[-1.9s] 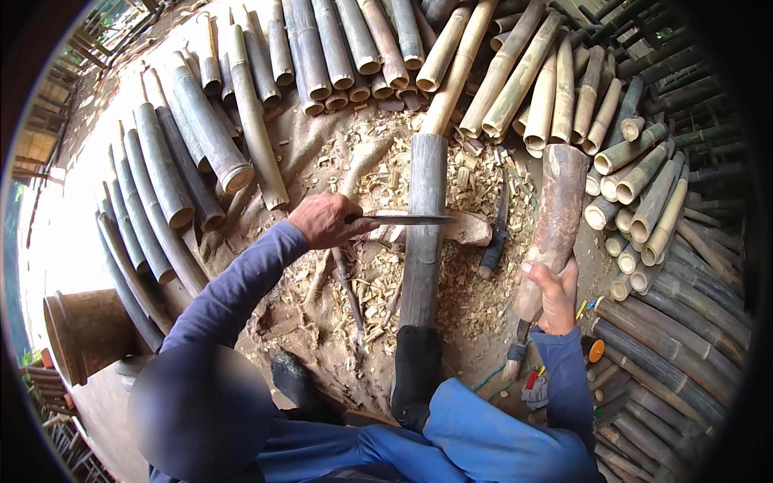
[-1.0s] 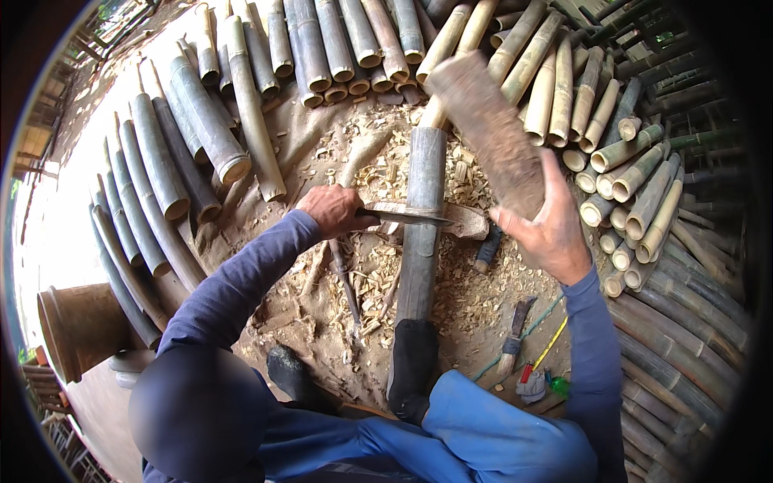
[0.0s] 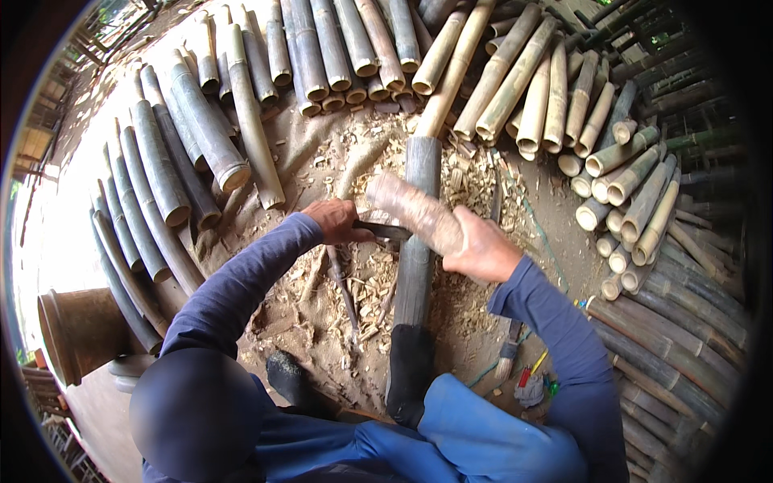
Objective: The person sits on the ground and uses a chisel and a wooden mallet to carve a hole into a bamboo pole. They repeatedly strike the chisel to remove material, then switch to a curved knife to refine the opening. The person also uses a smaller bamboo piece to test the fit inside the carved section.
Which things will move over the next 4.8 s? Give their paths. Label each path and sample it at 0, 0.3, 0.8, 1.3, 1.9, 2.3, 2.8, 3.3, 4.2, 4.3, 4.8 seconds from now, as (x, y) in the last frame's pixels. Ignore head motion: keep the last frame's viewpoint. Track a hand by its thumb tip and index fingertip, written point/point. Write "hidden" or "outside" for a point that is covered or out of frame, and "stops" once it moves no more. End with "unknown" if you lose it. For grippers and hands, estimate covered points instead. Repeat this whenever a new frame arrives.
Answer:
straight knife with dark handle: (382, 229) (392, 298) (383, 267) (374, 265) (377, 262) (373, 255) (374, 210) (378, 226) (374, 230) (376, 232) (397, 230)
wooden club mallet: (423, 216) (527, 192) (462, 227) (425, 317) (418, 338) (430, 273) (464, 195) (502, 207) (422, 202) (417, 227) (502, 235)
small oval bamboo chip: hidden (436, 305) (459, 313) stops
left hand: (374, 239)/(352, 229) (365, 287)/(360, 269) (356, 276)/(348, 260) (337, 258)/(335, 258) (341, 256)/(336, 254) (340, 253)/(335, 248) (360, 244)/(353, 234) (361, 229)/(337, 225) (356, 234)/(336, 226) (358, 240)/(333, 233) (384, 237)/(357, 235)
right hand: (451, 258)/(459, 224) (517, 245)/(506, 215) (475, 279)/(484, 238) (470, 291)/(456, 275) (471, 287)/(456, 273) (475, 267)/(464, 253) (488, 253)/(500, 213) (486, 266)/(511, 212) (441, 268)/(447, 209) (443, 272)/(445, 211) (493, 272)/(512, 226)

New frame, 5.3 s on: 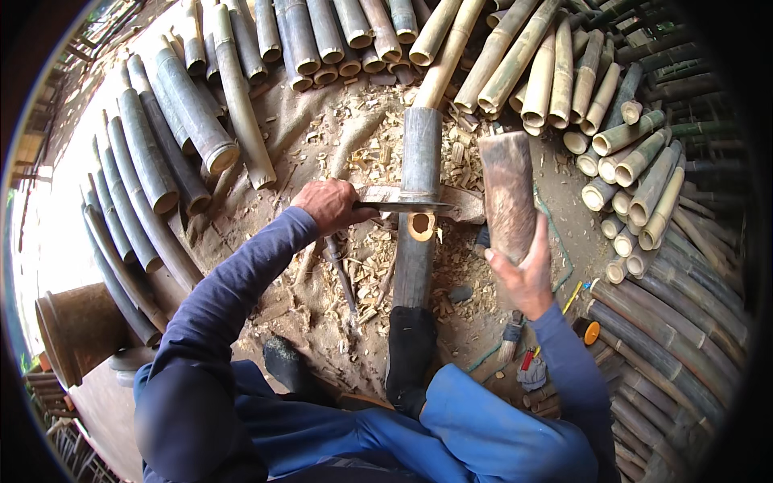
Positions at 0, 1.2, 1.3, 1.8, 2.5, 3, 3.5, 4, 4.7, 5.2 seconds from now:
straight knife with dark handle: (389, 206) (366, 242) (364, 240) (363, 239) (382, 243) (376, 243) (378, 239) (319, 146) (309, 167) (309, 167)
wooden club mallet: (510, 203) (426, 283) (428, 258) (414, 258) (405, 326) (426, 297) (430, 265) (438, 291) (481, 338) (481, 338)
small oval bamboo chip: (459, 293) (459, 293) (459, 293) (459, 293) (459, 293) (459, 293) (459, 293) (465, 288) (472, 281) (447, 125)
left hand: (372, 216)/(348, 211) (323, 241)/(319, 239) (323, 239)/(320, 236) (322, 237)/(320, 231) (347, 240)/(337, 238) (337, 241)/(332, 241) (336, 240)/(332, 236) (324, 174)/(313, 172) (464, 299)/(478, 289) (367, 168)/(359, 149)
right hand: (487, 257)/(517, 208) (466, 272)/(453, 233) (468, 268)/(451, 233) (454, 255)/(439, 228) (444, 313)/(435, 292) (472, 271)/(458, 245) (474, 259)/(463, 237) (459, 316)/(472, 278) (461, 346)/(488, 340) (469, 336)/(497, 327)

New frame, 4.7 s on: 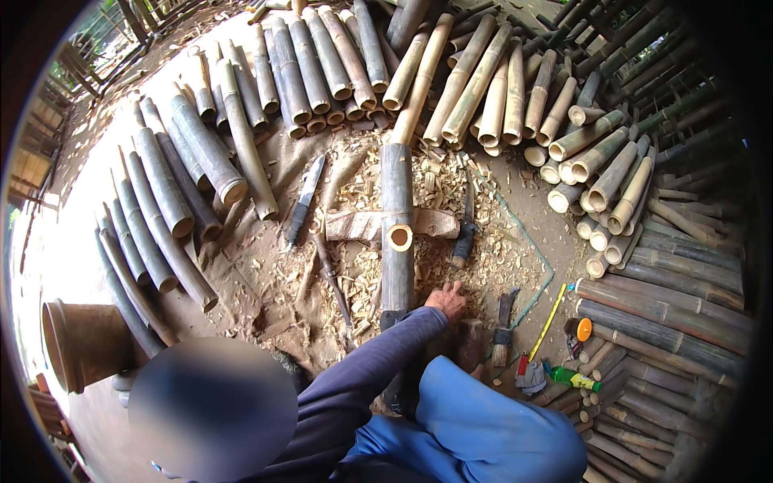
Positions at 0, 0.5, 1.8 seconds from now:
small oval bamboo chip: (457, 293) (400, 146) hidden
left hand: (451, 311)/(464, 301) (346, 185)/(341, 175) (412, 236)/(408, 218)
right hand: (455, 358)/(481, 351) (461, 347)/(488, 337) (498, 303)/(500, 303)

